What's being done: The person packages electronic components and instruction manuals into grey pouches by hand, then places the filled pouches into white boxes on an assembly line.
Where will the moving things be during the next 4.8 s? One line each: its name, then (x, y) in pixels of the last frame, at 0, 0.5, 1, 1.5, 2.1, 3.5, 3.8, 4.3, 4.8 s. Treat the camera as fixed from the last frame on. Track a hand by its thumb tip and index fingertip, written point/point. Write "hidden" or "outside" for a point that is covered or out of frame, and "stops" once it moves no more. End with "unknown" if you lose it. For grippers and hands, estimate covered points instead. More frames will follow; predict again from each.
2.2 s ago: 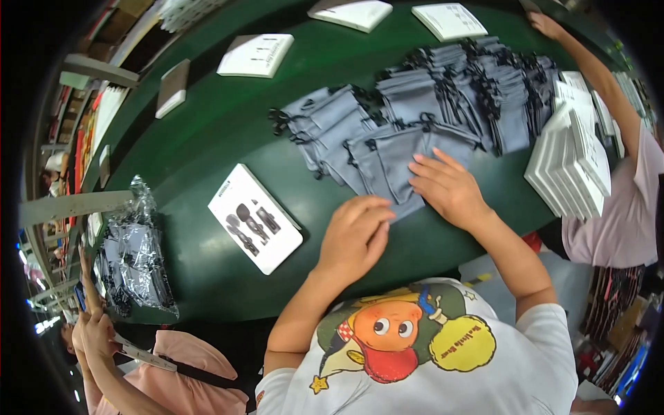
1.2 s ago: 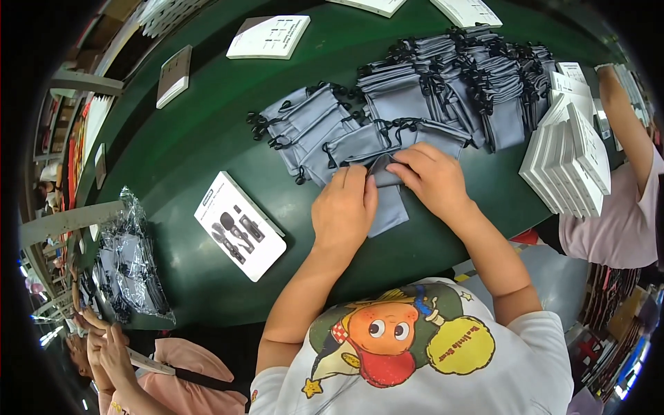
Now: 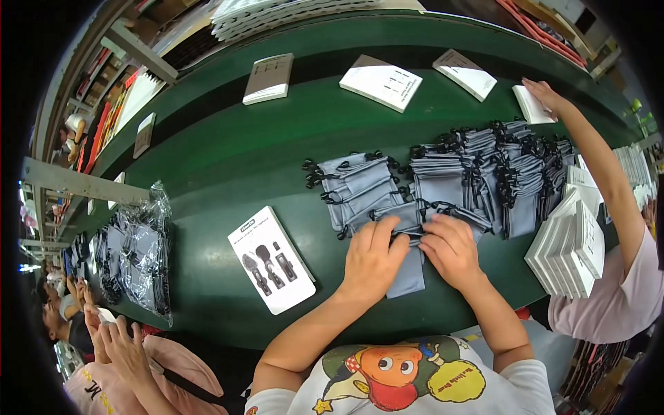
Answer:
grey drawstring pouch: (411, 230) (398, 301) (368, 306) (349, 278) (403, 360) (367, 278) (373, 268) (366, 286) (385, 309)
white microphone box: (271, 259) (271, 259) (287, 253) (304, 251) (340, 284) (368, 289) (376, 293) (382, 305) (379, 336)
left hand: (402, 245)/(403, 230) (393, 316)/(394, 307) (274, 256)/(247, 245) (281, 272)/(288, 252) (329, 293)/(329, 274) (369, 305)/(360, 276) (373, 306)/(367, 276) (377, 309)/(371, 283) (363, 330)/(355, 306)
right hand: (425, 244)/(425, 234) (405, 312)/(395, 299) (379, 314)/(373, 308) (352, 291)/(350, 283) (401, 357)/(396, 352) (386, 294)/(369, 284) (391, 289)/(366, 271) (386, 300)/(366, 288) (413, 315)/(409, 304)

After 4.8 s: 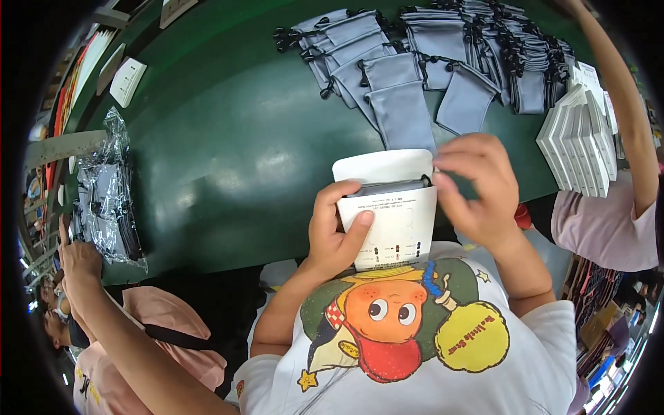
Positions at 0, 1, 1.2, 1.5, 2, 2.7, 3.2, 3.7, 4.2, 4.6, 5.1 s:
white microphone box: (389, 220) (389, 204) (389, 206) (387, 212) (391, 213) (361, 170) (342, 152) outside stops
left hand: (366, 217)/(352, 186) (355, 192)/(350, 176) (359, 211)/(361, 193) (354, 203)/(360, 184) (349, 198)/(364, 185) (351, 201)/(333, 191) (330, 178)/(292, 150) (284, 149)/(275, 134) (376, 161)/(378, 146) (383, 150)/(378, 140) (376, 134)/(372, 123)
right hand: (433, 182)/(428, 162) (411, 180)/(404, 170) (413, 200)/(407, 189) (416, 195)/(407, 183) (415, 187)/(405, 177) (392, 188)/(386, 165) (387, 160)/(374, 136) (379, 118)/(361, 105) (423, 152)/(417, 134) (404, 146)/(402, 132) (416, 142)/(410, 125)

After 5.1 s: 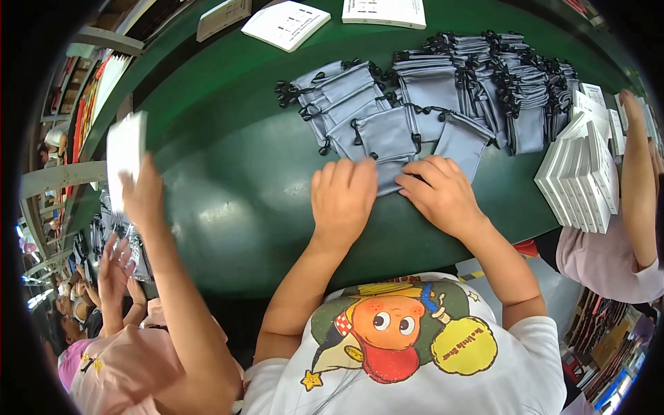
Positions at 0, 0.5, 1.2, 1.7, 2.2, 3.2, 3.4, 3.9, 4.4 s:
grey drawstring pouch: (389, 176) (404, 180) (375, 218) (329, 146) (320, 155) (297, 141) (300, 145) (310, 107) (384, 112)
left hand: (373, 182)/(368, 173) (383, 190)/(379, 176) (365, 230)/(358, 219) (332, 163)/(326, 153) (317, 166)/(310, 155) (296, 152)/(292, 142) (294, 154)/(291, 146) (260, 164)/(247, 139) (153, 243)/(129, 241)
right hand: (409, 189)/(402, 175) (416, 191)/(414, 180) (397, 224)/(384, 213) (353, 163)/(342, 146) (331, 163)/(315, 149) (323, 147)/(314, 135) (312, 149)/(299, 133) (331, 120)/(312, 103) (406, 110)/(391, 90)

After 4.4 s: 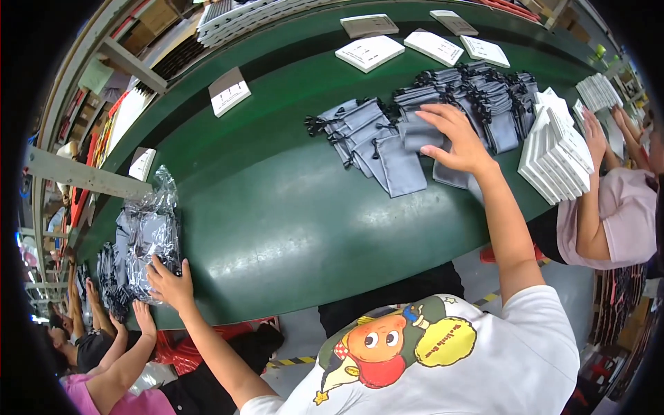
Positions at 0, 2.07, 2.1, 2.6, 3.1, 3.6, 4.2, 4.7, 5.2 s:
clear plastic bag of pouches: (151, 241) (223, 263) (221, 264) (226, 268) (217, 268) (216, 272) (220, 271) (226, 266) (224, 262)
stack of grey pouches: hidden (236, 257) (235, 257) (231, 266) (225, 257) (223, 264) (219, 262) (225, 207) (307, 102)
left hand: (179, 263)/(153, 255) (211, 313)/(193, 314) (211, 313)/(194, 314) (213, 312)/(197, 315) (207, 312)/(191, 313) (206, 313)/(191, 316) (206, 313)/(191, 315) (206, 314)/(192, 315) (199, 319)/(189, 317)
right hand: (436, 130)/(426, 114) (262, 172)/(248, 158) (269, 165)/(255, 153) (242, 220)/(236, 222) (224, 240)/(224, 218) (236, 248)/(217, 226) (243, 244)/(221, 231) (242, 190)/(237, 175) (349, 91)/(338, 79)

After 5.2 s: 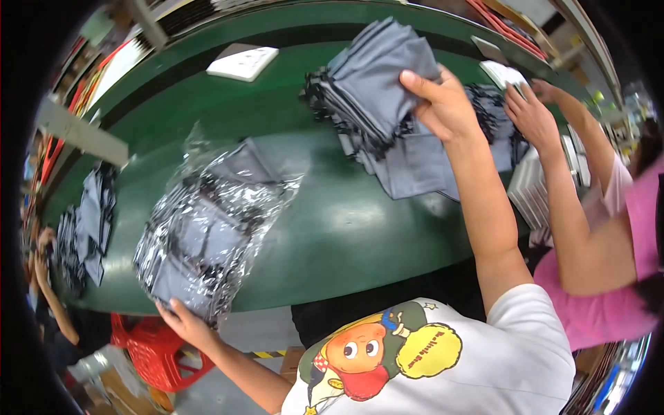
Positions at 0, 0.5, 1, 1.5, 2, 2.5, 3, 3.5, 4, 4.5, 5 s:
clear plastic bag of pouches: (207, 239) (205, 238) (202, 238) (205, 238) (208, 238) (212, 237) (215, 236) (202, 252) (204, 255) (216, 236) (213, 239)
stack of grey pouches: (376, 83) (388, 140) stops
small bunch of grey pouches: (247, 166) (246, 183) (242, 198) (251, 204) (260, 210) (401, 95) (390, 134) hidden hidden hidden hidden
small bunch of grey pouches: hidden hidden hidden hidden hidden hidden (235, 226) (225, 237) (241, 228) (443, 120) (447, 140)
right hand: (408, 86)/(398, 71) (427, 176)/(408, 161) (403, 174)/(422, 142) (308, 153)/(281, 152) (243, 210)/(242, 198) (433, 123)/(433, 101) (419, 170)/(401, 153) (244, 238)/(264, 229) (268, 239)/(293, 225) (442, 126)/(441, 116) (480, 135)/(466, 121)

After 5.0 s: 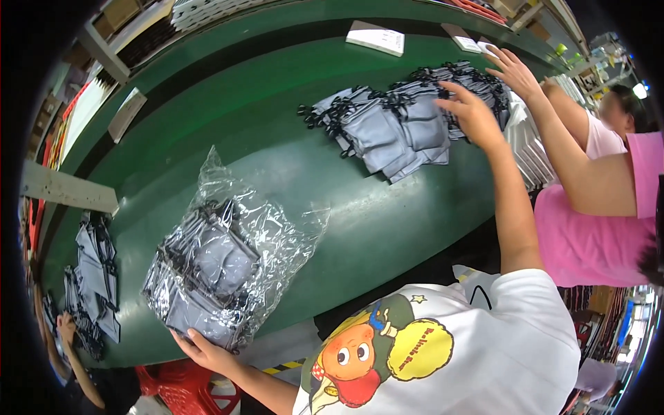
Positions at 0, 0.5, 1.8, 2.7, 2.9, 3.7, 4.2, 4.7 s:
clear plastic bag of pouches: (218, 265) (231, 266) (222, 269) (198, 276) (170, 269) (187, 248) stops
thick stack of grey pouches: (221, 249) (225, 241) (225, 240) (405, 60) (478, 63) (489, 118) (490, 101) (407, 140)
left hand: (188, 334)/(173, 329) (199, 327)/(179, 323) (200, 324)/(179, 321) (163, 327)/(153, 325) (139, 326)/(127, 331) (442, 130)/(433, 100) (444, 132)/(423, 98) (381, 229)/(350, 179)
right hand: (457, 112)/(440, 101) (370, 136)/(351, 121) (230, 231)/(221, 197) (436, 54)/(411, 33) (510, 60)/(482, 31) (509, 120)/(500, 97) (513, 106)/(502, 81) (425, 131)/(404, 102)

